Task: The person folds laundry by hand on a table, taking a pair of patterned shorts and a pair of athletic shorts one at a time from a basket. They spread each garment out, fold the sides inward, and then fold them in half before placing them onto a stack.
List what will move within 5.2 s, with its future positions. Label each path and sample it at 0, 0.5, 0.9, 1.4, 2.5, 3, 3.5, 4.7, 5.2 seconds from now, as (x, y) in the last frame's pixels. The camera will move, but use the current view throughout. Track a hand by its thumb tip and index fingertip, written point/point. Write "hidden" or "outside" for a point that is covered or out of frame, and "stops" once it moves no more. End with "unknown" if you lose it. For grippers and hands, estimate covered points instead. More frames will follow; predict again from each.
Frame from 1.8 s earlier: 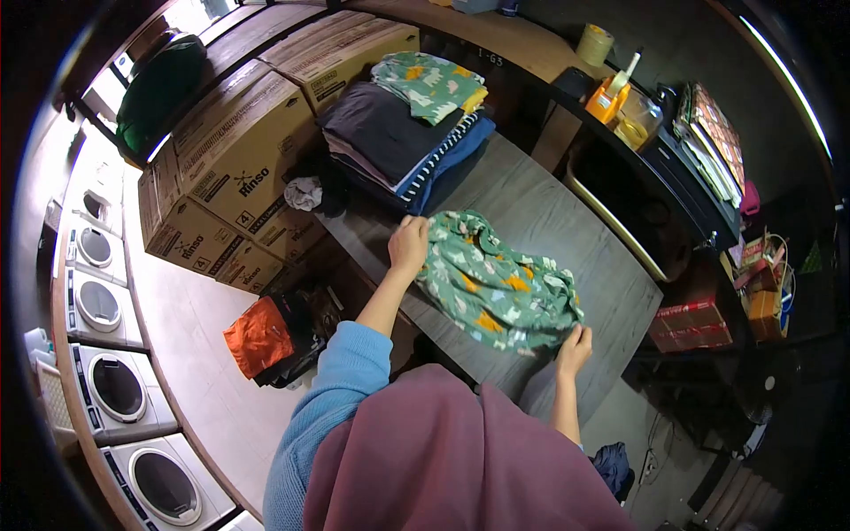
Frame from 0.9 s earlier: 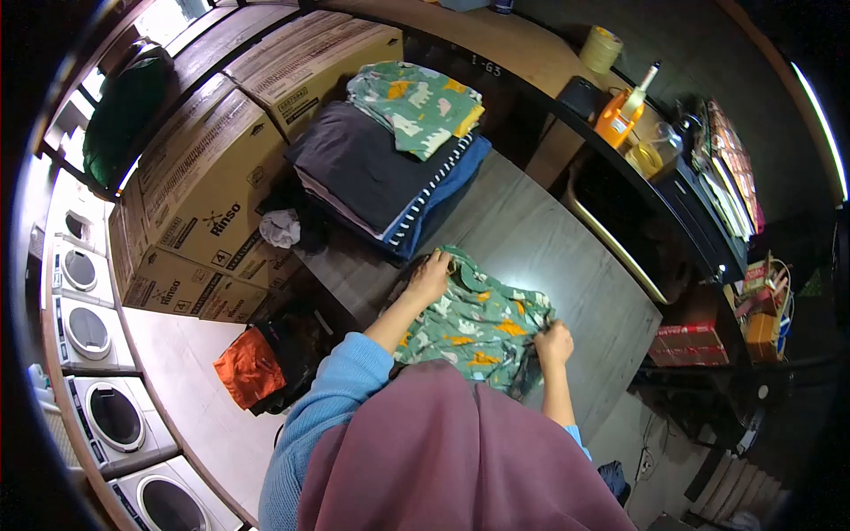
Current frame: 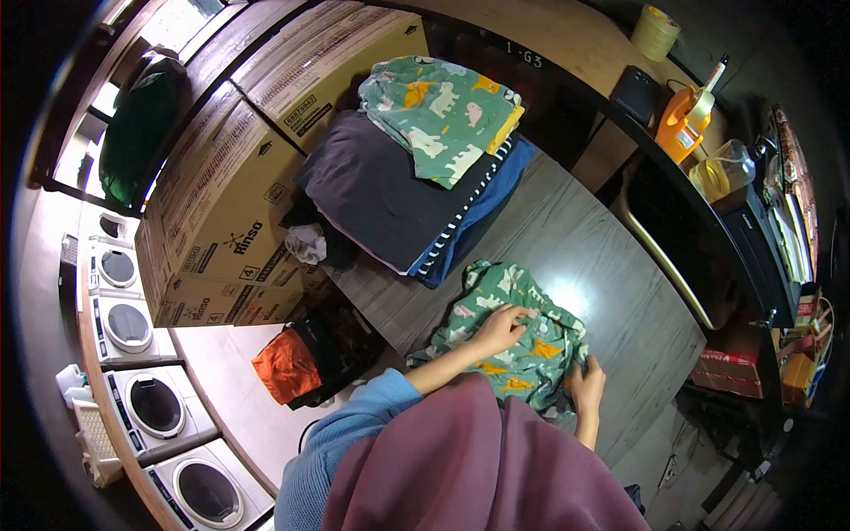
green animal-print garment: (511, 345) (523, 341) (520, 342) (518, 348) (505, 334) (507, 331) (510, 327) (507, 355) (508, 357)
left hand: (523, 327)/(527, 314) (520, 317)/(522, 310) (526, 313)/(524, 308) (529, 324)/(522, 316) (497, 356)/(501, 350) (519, 354)/(515, 351) (525, 345)/(528, 346) (522, 342)/(526, 338) (525, 342)/(528, 335)
right hand: (577, 366)/(585, 360) (573, 377)/(579, 379) (577, 358)/(587, 358) (586, 347)/(599, 352) (516, 363)/(524, 356) (521, 359)/(519, 364) (527, 358)/(528, 359) (542, 360)/(537, 362) (530, 369)/(535, 366)

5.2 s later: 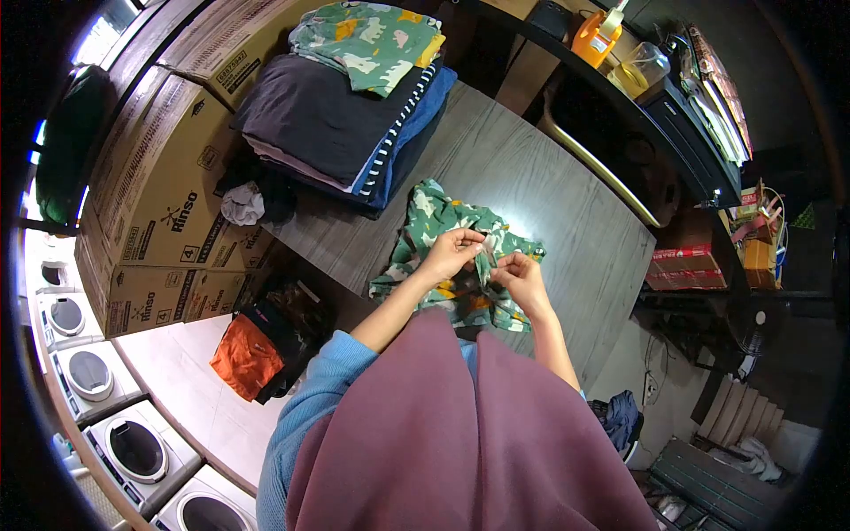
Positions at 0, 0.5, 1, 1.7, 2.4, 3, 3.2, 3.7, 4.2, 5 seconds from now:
green animal-print garment: (467, 265) (465, 251) (464, 249) (460, 248) (462, 253) (444, 252) (433, 256) (423, 287) (421, 279) (438, 274)
left hand: (481, 247)/(482, 241) (468, 281)/(465, 272) (453, 277)/(452, 278) (476, 281)/(473, 273) (479, 281)/(472, 271) (470, 284)/(468, 272) (466, 283)/(463, 267) (455, 316)/(451, 296) (452, 302)/(449, 294) (480, 301)/(477, 297)
right hand: (493, 272)/(497, 268) (521, 274)/(525, 272) (483, 283)/(488, 281) (489, 283)/(489, 280) (490, 285)/(491, 284) (475, 293)/(478, 289) (472, 292)/(475, 288) (458, 314)/(467, 312) (461, 311)/(466, 308) (488, 305)/(489, 299)

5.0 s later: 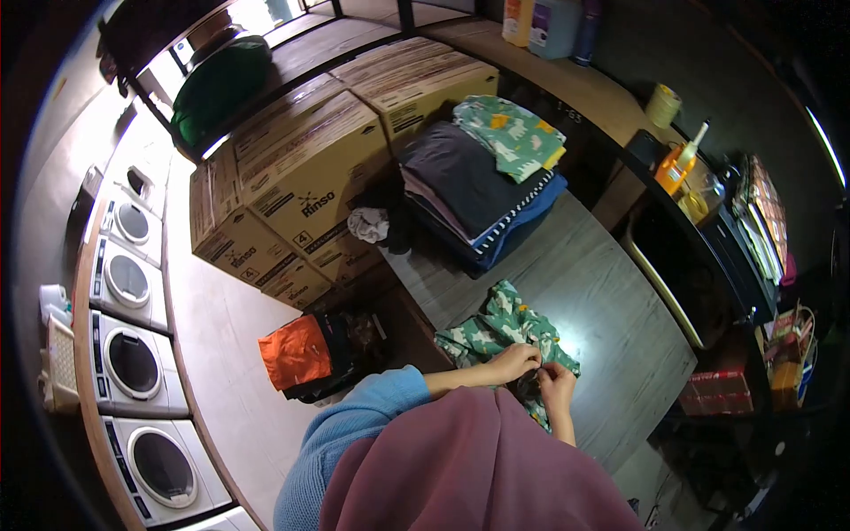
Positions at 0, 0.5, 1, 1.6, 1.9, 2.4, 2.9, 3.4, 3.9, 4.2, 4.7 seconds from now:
green animal-print garment: (511, 335) (530, 351) (533, 346) (546, 379) (538, 371) (536, 368) (533, 371) (533, 370) (533, 373) (544, 371) (540, 368)
left hand: (538, 364)/(536, 361) (556, 381)/(555, 378) (560, 368)/(566, 352) (570, 361)/(579, 344) (561, 335)/(566, 317) (524, 361)/(527, 357) (565, 353)/(561, 356) (564, 360)/(564, 358) (563, 358)/(564, 353) (554, 356)/(559, 346) (546, 354)/(547, 348)
right hand: (542, 372)/(544, 368) (556, 384)/(556, 385) (565, 374)/(566, 377) (578, 368)/(574, 371) (575, 359)/(576, 355) (572, 368)/(574, 369) (564, 363)/(567, 363) (571, 360)/(566, 366) (565, 368)/(565, 371) (572, 372)/(571, 378) (564, 370)/(566, 374)

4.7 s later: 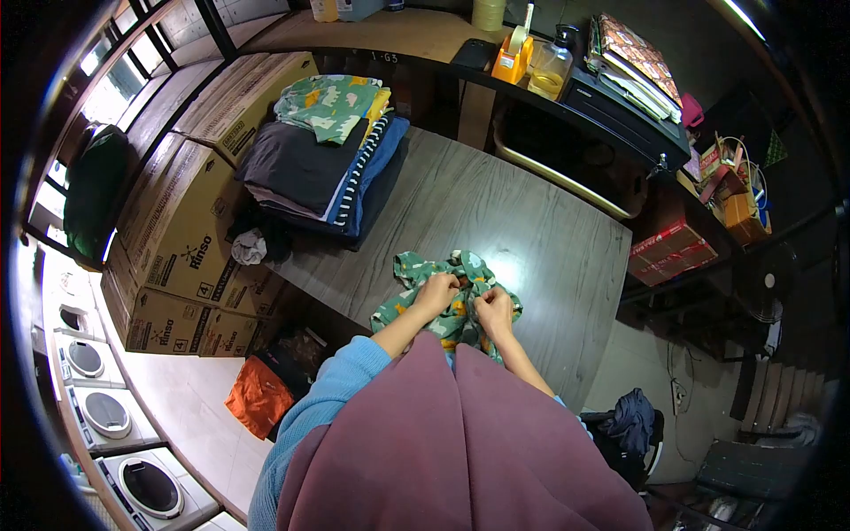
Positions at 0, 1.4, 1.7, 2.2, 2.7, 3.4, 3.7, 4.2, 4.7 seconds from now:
green animal-print garment: (456, 307) (444, 285) (445, 283) (446, 281) (452, 311) (430, 292) (430, 288) (430, 272) (452, 275)
left hand: (456, 290)/(455, 284) (471, 298)/(467, 298) (468, 300)/(464, 299) (467, 297)/(464, 295) (457, 283)/(453, 282) (466, 283)/(460, 283) (472, 289)/(469, 289) (472, 271)/(469, 272) (457, 252)/(452, 242)
right hand: (479, 298)/(485, 300) (471, 302)/(474, 303) (472, 301)/(474, 302) (471, 303)/(473, 303) (484, 314)/(489, 309) (464, 301)/(470, 297) (469, 295)/(475, 291) (474, 278)/(474, 275) (489, 257)/(487, 252)

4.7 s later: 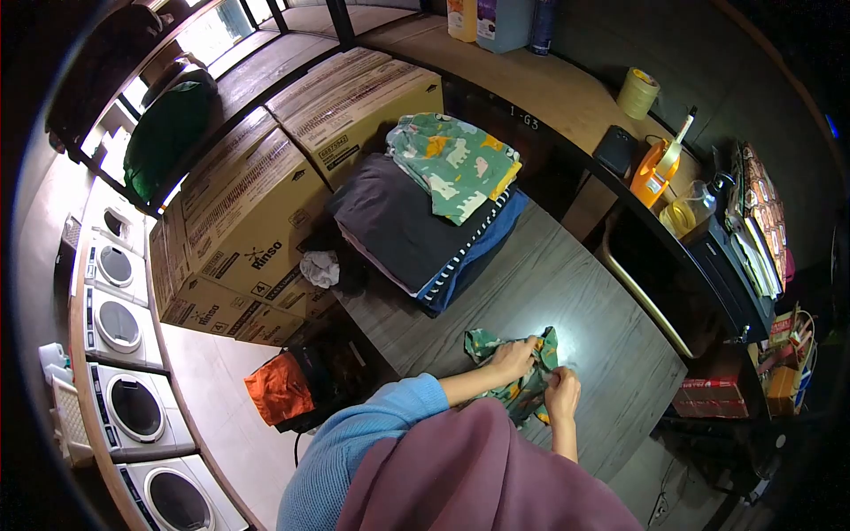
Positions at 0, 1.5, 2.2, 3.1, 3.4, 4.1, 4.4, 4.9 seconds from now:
green animal-print garment: (518, 378) (520, 378) (516, 388) (515, 394) (517, 392) (519, 395) (519, 389) (514, 396)
left hand: (531, 356)/(530, 345) (521, 405)/(521, 400) (512, 412)/(512, 407) (509, 418)/(520, 407) (505, 412)/(510, 400) (528, 403)/(525, 380) (516, 411)/(514, 406) (529, 357)/(528, 348)
right hand: (559, 377)/(559, 370) (523, 408)/(524, 414) (523, 415)/(522, 415) (517, 423)/(521, 420) (517, 424)/(518, 419) (524, 412)/(522, 412) (545, 423)/(544, 412) (584, 376)/(586, 373)

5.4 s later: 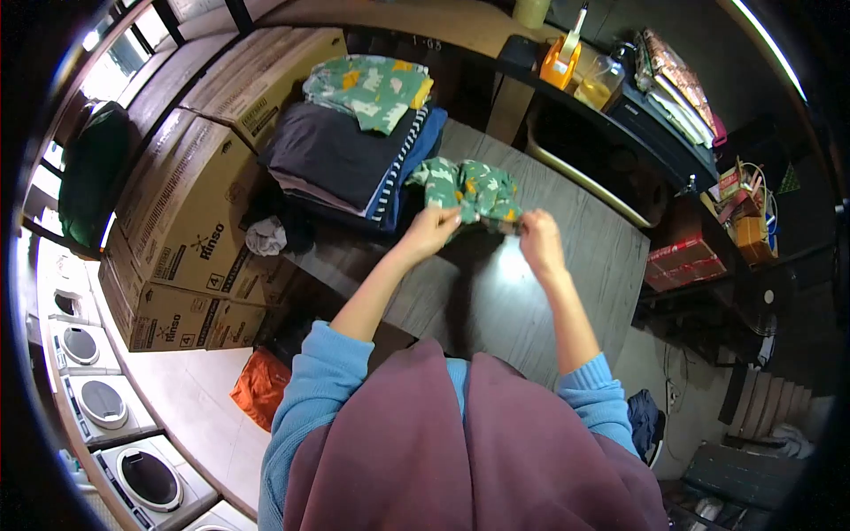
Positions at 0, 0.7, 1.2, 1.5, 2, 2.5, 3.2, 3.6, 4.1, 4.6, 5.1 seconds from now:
green animal-print garment: (470, 192) (462, 223) (464, 229) (462, 227) (464, 226) (465, 228) (473, 250) (491, 227) (532, 176) (478, 279) (553, 274)
left hand: (459, 221)/(461, 213) (446, 286)/(441, 283) (456, 287)/(453, 285) (468, 291)/(467, 290) (477, 295)/(478, 294) (474, 296)/(473, 295) (505, 201)/(498, 193) (480, 165)/(475, 158) (451, 215)/(459, 205) (425, 308)/(391, 288) (451, 227)/(454, 218)
right hand: (526, 227)/(522, 224) (486, 279)/(487, 277) (486, 292)/(492, 294) (479, 294)/(480, 293) (488, 296)/(487, 295) (483, 298)/(484, 294) (520, 271)/(533, 261) (566, 234)/(575, 235) (600, 256)/(608, 255) (527, 326)/(535, 316) (680, 274)/(686, 250)

